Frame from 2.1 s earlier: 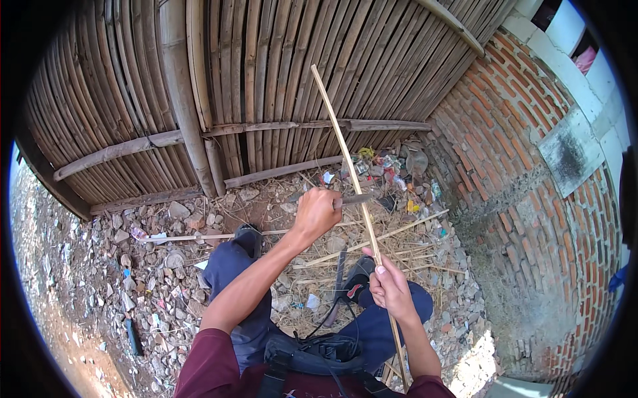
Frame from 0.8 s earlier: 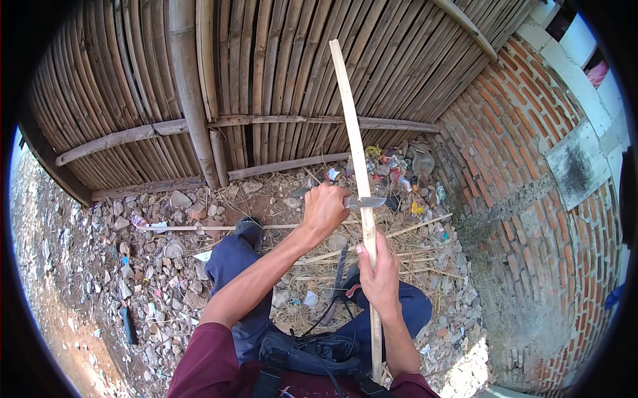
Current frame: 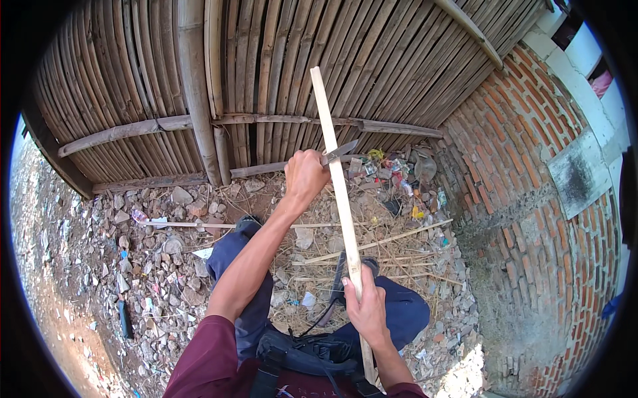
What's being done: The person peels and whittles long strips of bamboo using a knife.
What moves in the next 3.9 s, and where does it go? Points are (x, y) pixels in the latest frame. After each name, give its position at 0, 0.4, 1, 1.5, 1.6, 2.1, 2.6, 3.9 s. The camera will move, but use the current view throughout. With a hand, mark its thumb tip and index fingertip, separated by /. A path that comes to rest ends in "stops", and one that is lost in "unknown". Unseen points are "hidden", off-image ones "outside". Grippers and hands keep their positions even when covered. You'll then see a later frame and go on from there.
long pale bamboo strip: (350, 241) (357, 236) (362, 217) (364, 206) (364, 207) (365, 211) (346, 228) (360, 205)
knife with green handle: (332, 155) (340, 173) (349, 183) (355, 194) (355, 194) (342, 173) (327, 152) (350, 194)
left hand: (327, 170)/(322, 168) (329, 184)/(329, 180) (333, 193)/(337, 190) (343, 202)/(344, 202) (342, 203)/(345, 202) unknown
right hand: (349, 281)/(356, 266) (355, 274)/(361, 258) (358, 250)/(368, 226) (363, 227)/(368, 208) (363, 227)/(363, 209) (366, 233)/(371, 212) (352, 258)/(359, 235) (363, 232)/(367, 210)

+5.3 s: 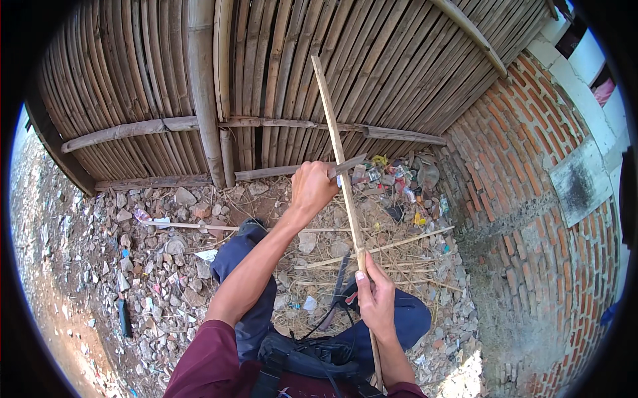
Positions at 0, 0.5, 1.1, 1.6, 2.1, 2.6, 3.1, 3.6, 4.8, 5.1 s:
long pale bamboo strip: (357, 237) (369, 216) (370, 225) (358, 245) (354, 262) (370, 254) (367, 246) (353, 273) (384, 264) (426, 261)
knife with green handle: (340, 169) (360, 192) (357, 199) (340, 170) (327, 156) (343, 173) (340, 176) (307, 144) (323, 164) (309, 201)
left hand: (330, 180)/(331, 176) (344, 201)/(345, 200) (346, 206)/(352, 194) (333, 179)/(335, 169) (327, 166)/(319, 166) (333, 187)/(332, 189) (329, 183)/(325, 187) (309, 156)/(301, 160) (324, 177)/(314, 173) (304, 203)/(301, 201)
right hand: (360, 274)/(365, 253) (369, 247)/(374, 228) (371, 259)/(380, 236) (360, 285)/(367, 261) (361, 310)/(368, 287) (373, 299)/(377, 277) (372, 288)/(379, 263) (368, 327)/(369, 304) (394, 304)/(381, 292) (420, 289)/(414, 280)

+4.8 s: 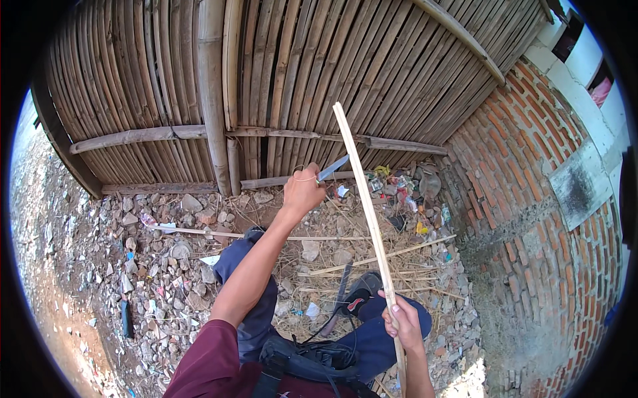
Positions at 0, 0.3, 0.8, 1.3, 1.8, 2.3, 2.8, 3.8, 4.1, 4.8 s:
long pale bamboo strip: (384, 267) (425, 264) (387, 264) (370, 267) (382, 262) (375, 261) (372, 261) (405, 209) (390, 213) (378, 220)
knife with green handle: (326, 172) (313, 208) (322, 202) (323, 201) (337, 178) (342, 188) (345, 187) (351, 185) (355, 186) (362, 204)
left hand: (327, 185)/(318, 181) (308, 210)/(305, 208) (320, 212)/(314, 190) (324, 205)/(323, 187) (340, 173)/(340, 184) (343, 166)/(354, 185) (356, 178)/(361, 184) (353, 193)/(359, 190) (356, 193)/(355, 195) (360, 214)/(348, 210)
right hand: (394, 305)/(381, 294) (419, 291)/(414, 283) (396, 301)/(401, 281) (382, 299)/(384, 280) (393, 290)/(386, 279) (390, 291)/(376, 287) (383, 271)/(375, 261) (407, 216)/(408, 212) (391, 220)/(393, 219) (380, 224)/(380, 226)

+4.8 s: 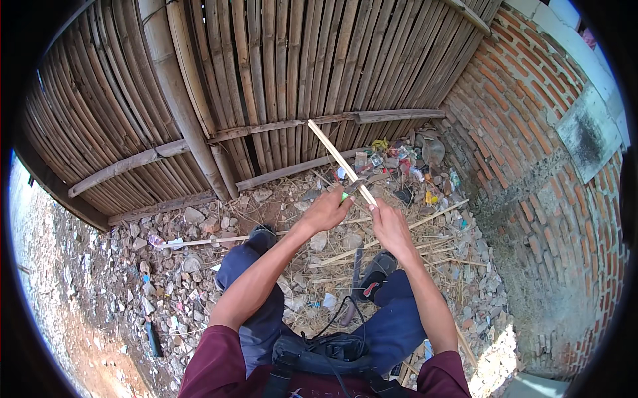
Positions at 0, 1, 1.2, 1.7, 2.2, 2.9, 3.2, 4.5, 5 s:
long pale bamboo strip: (372, 203) (364, 209) (362, 210) (361, 209) (363, 207) (363, 209) (360, 216) (365, 222) (355, 218)
knife with green handle: (353, 188) (350, 191) (350, 192) (348, 193) (347, 192) (344, 185) (330, 171) (303, 179) (339, 205)
left hand: (351, 200)/(339, 196) (347, 205)/(341, 199) (343, 206)/(336, 201) (333, 206)/(335, 198) (332, 197)/(334, 194) (329, 193)/(329, 190) (316, 183)/(314, 179) (295, 191)/(294, 192) (323, 217)/(324, 213)
right hand: (374, 207)/(376, 208) (367, 215)/(370, 216) (364, 218)/(369, 218) (363, 218)/(369, 220) (365, 217)/(372, 220) (366, 217)/(371, 219) (363, 225)/(369, 225) (368, 229)/(372, 228) (356, 224)/(358, 226)

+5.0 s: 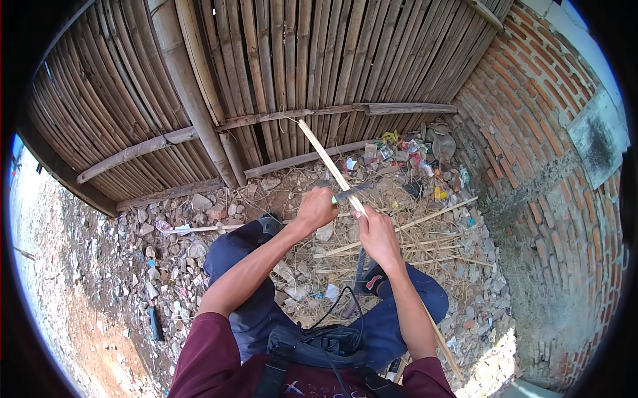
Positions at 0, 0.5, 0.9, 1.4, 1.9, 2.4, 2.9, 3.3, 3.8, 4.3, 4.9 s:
long pale bamboo strip: (360, 208) (364, 207) (361, 215) (354, 226) (375, 210) (364, 209) (361, 216) (360, 243) (393, 220) (377, 215) (373, 211)
knife with green handle: (345, 195) (346, 190) (322, 162) (281, 146) (318, 155) (333, 169) (318, 152) (276, 148) (284, 150) (341, 183) (355, 198)
left hand: (328, 207)/(330, 202) (328, 196)/(330, 194) (311, 177)/(311, 173) (274, 156)/(270, 155) (309, 166)/(309, 166) (318, 180)/(319, 176) (307, 168)/(305, 162) (271, 159)/(265, 157) (281, 167)/(275, 166) (337, 196)/(329, 196) (342, 205)/(346, 203)
right hand: (360, 214)/(362, 216) (367, 216)/(372, 219) (366, 224)/(371, 226) (357, 235)/(360, 234) (376, 216)/(379, 209) (368, 218)/(372, 201) (368, 229)/(370, 213) (362, 248)/(361, 232) (394, 229)/(395, 213) (381, 222)/(384, 211) (377, 216)/(376, 207)

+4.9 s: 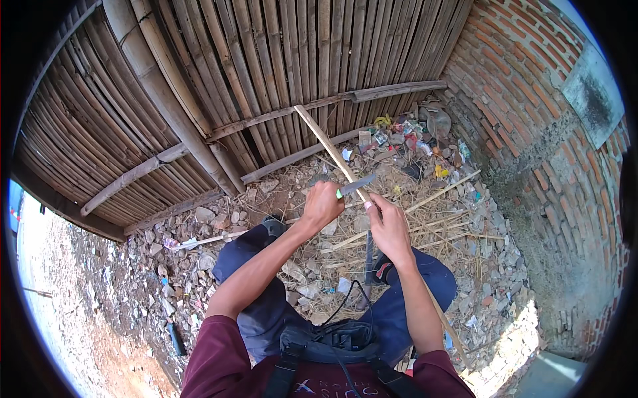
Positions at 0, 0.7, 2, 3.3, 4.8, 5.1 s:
long pale bamboo strip: (366, 200) (368, 195) (365, 208) (378, 198) (374, 199) (367, 210)
knife with green handle: (348, 189) (349, 182) (310, 140) (314, 151) (341, 162) (307, 138)
left hand: (336, 198)/(339, 195) (339, 191)/(343, 186) (306, 155)/(305, 151) (317, 162)/(307, 166) (330, 171)/(330, 167) (301, 152)/(298, 147)
right hand: (369, 205)/(368, 196) (373, 203)/(374, 188) (373, 216)/(374, 201) (386, 204)/(380, 200) (379, 206)/(374, 204) (373, 217)/(371, 217)

